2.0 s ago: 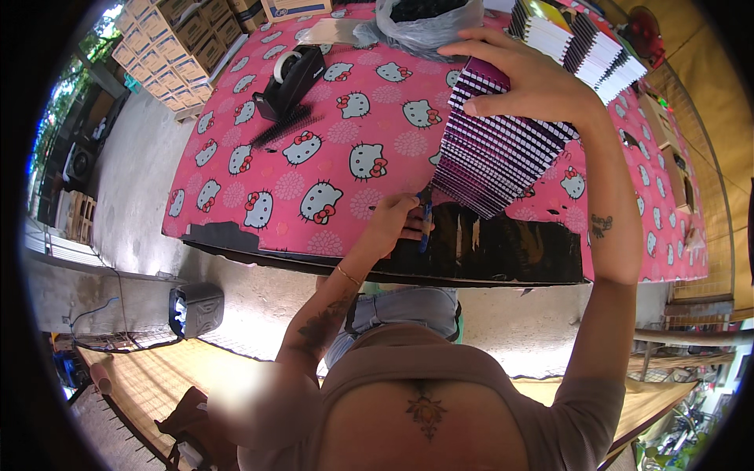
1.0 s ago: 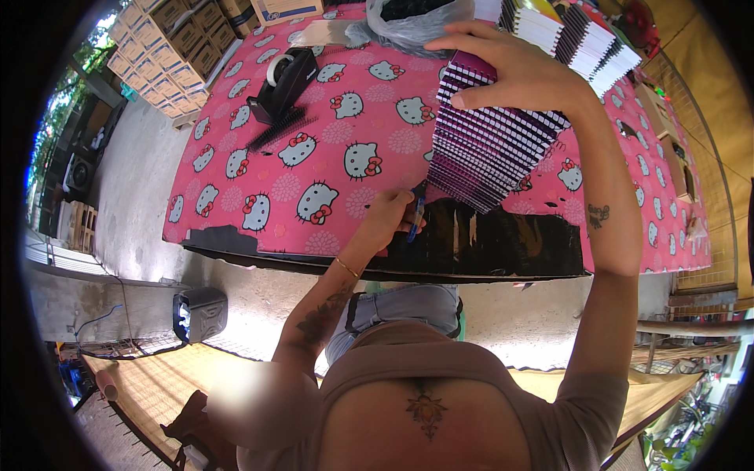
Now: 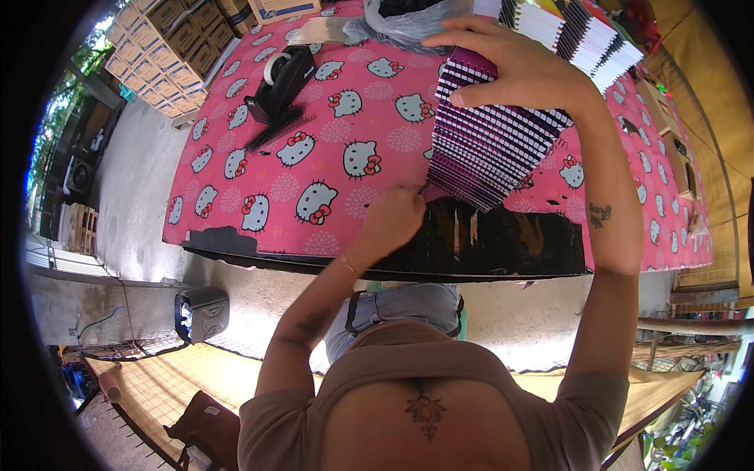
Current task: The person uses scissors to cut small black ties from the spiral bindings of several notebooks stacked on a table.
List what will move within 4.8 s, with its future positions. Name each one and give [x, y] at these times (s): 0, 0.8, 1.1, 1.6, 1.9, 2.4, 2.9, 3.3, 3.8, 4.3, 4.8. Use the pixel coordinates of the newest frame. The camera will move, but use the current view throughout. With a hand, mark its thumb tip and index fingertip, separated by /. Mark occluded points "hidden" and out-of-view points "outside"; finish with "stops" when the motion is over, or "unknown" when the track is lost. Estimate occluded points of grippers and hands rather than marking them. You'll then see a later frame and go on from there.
blue-handled cutters: [421, 192] [405, 185] [397, 182] [345, 172] [345, 172] [345, 172] [345, 172] [345, 172] [358, 167] [400, 141] [454, 123]
stack of purple spiral notebooks: [489, 131] [489, 131] [489, 131] [477, 124] [494, 125] [506, 125] [498, 119] [489, 115] [496, 129] stops
left hand: [419, 201]/[413, 196] [419, 202]/[412, 196] [399, 189]/[400, 178] [453, 191]/[452, 187] [436, 135]/[453, 144] [431, 168]/[440, 170] [420, 112]/[435, 122] [468, 60]/[473, 39] [368, 166]/[356, 137] [386, 142]/[400, 117] [441, 100]/[458, 108]
right hand: [459, 95]/[434, 43] [452, 90]/[431, 40] outside [509, 162]/[495, 155] [491, 207]/[486, 192] [497, 192]/[502, 172] [514, 189]/[513, 179] [595, 125]/[571, 81] [631, 116]/[631, 78] [458, 90]/[422, 51] [434, 63]/[431, 54]

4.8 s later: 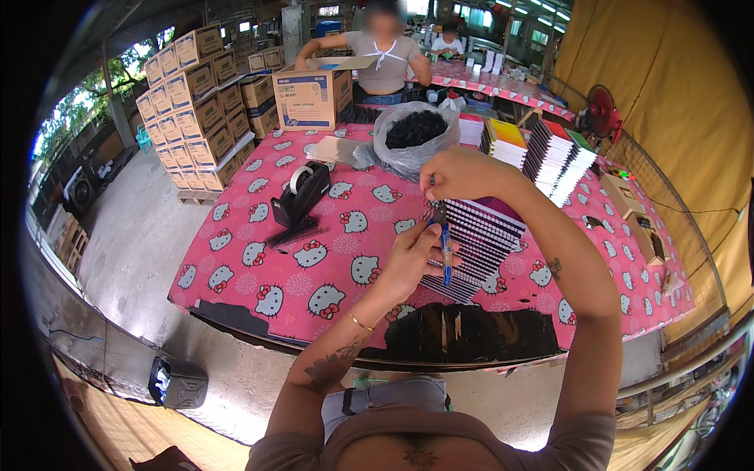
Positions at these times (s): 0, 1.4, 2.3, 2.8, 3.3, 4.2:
blue-handled cutters: [443, 241] [443, 248] [444, 249] [441, 256] stops
left hand: [435, 225]/[446, 230] [437, 231]/[446, 237] [439, 234]/[447, 240] [437, 246]/[443, 251] [437, 254]/[442, 258] [436, 251]/[440, 251]
right hand: [431, 197]/[429, 190] [430, 206]/[441, 198] [433, 214]/[438, 198] [420, 205]/[430, 197] [416, 206]/[427, 200] [434, 231]/[433, 212]

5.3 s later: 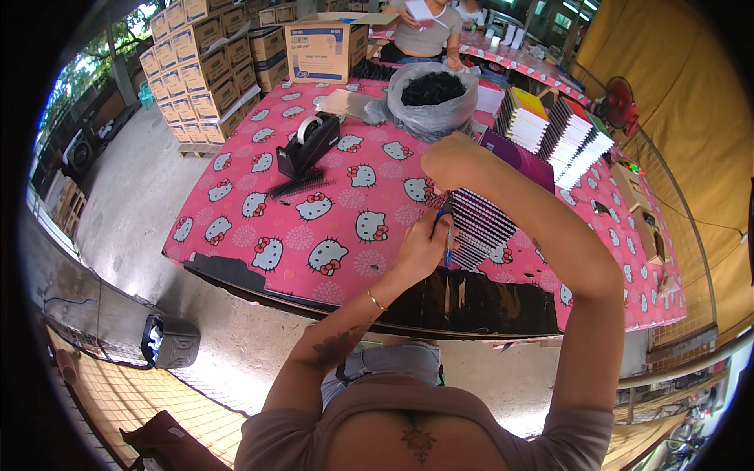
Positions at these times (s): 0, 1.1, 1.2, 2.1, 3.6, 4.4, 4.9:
blue-handled cutters: [445, 224] [447, 236] [445, 235] [442, 232] [435, 243] [432, 244] [431, 249]
left hand: [447, 218]/[448, 224] [448, 230]/[449, 233] [444, 228]/[447, 231] [445, 225]/[444, 232] [435, 234]/[437, 236] [433, 238]/[434, 241] [433, 244]/[433, 249]
right hand: [442, 188]/[442, 175] [435, 187]/[438, 183] [434, 187]/[434, 185] [435, 190]/[433, 187] [430, 205]/[424, 201] [432, 209]/[425, 205] [426, 206]/[418, 201]

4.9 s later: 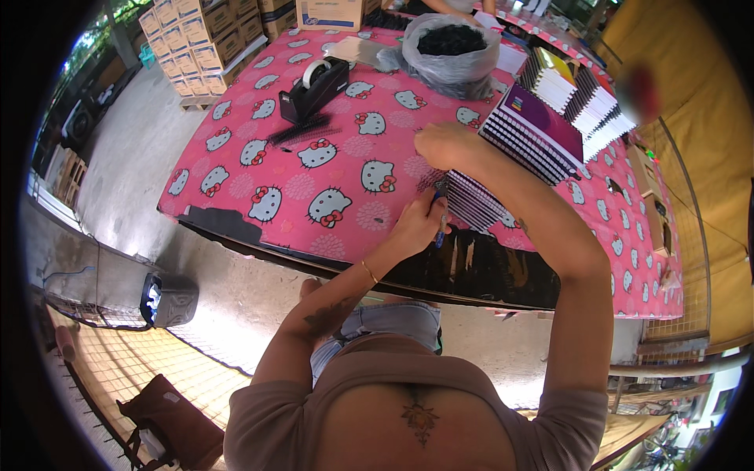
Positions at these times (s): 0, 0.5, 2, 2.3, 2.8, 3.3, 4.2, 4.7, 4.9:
blue-handled cutters: [441, 205] [441, 198] [437, 213] [437, 207] [436, 209] [436, 217] [371, 217] [335, 216] [335, 216]
bunch of black coil clippings: hidden hidden hidden hidden hidden hidden [392, 142] [362, 162] [373, 161]
left hand: [443, 199]/[442, 205] [444, 195]/[442, 200] [441, 209]/[441, 211] [441, 201]/[441, 204] [440, 203]/[440, 206] [436, 206]/[438, 209] [364, 200]/[353, 184] [347, 151]/[367, 148] [353, 141]/[377, 142]
right hand: [438, 158]/[429, 152] [441, 169]/[436, 160] [436, 175]/[422, 162] [438, 177]/[433, 168] [437, 178]/[429, 172] [433, 184]/[429, 173] [397, 130]/[391, 132] [360, 157]/[360, 143] [399, 156]/[403, 141]

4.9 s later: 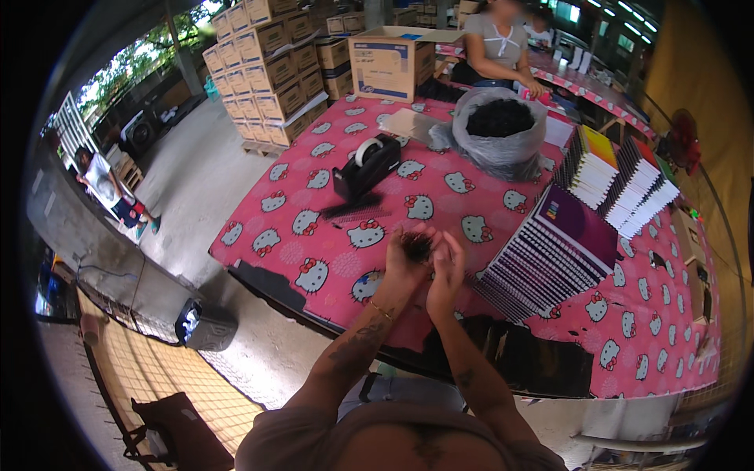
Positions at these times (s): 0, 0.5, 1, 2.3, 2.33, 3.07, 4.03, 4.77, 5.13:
blue-handled cutters: [372, 294] [372, 294] [395, 285] [466, 312] [467, 312] [473, 308] stops
left hand: [398, 226]/[421, 229] [488, 146]/[486, 151] [402, 292]/[393, 266] [465, 297]/[471, 305] [467, 298]/[472, 305] stops
right hand: [439, 250]/[444, 234] [428, 254]/[426, 248] [433, 253]/[430, 246] [466, 265]/[466, 260] [466, 266]/[465, 261] [468, 268]/[466, 265] [463, 265]/[462, 260] [469, 275]/[466, 268] [469, 279]/[467, 270]

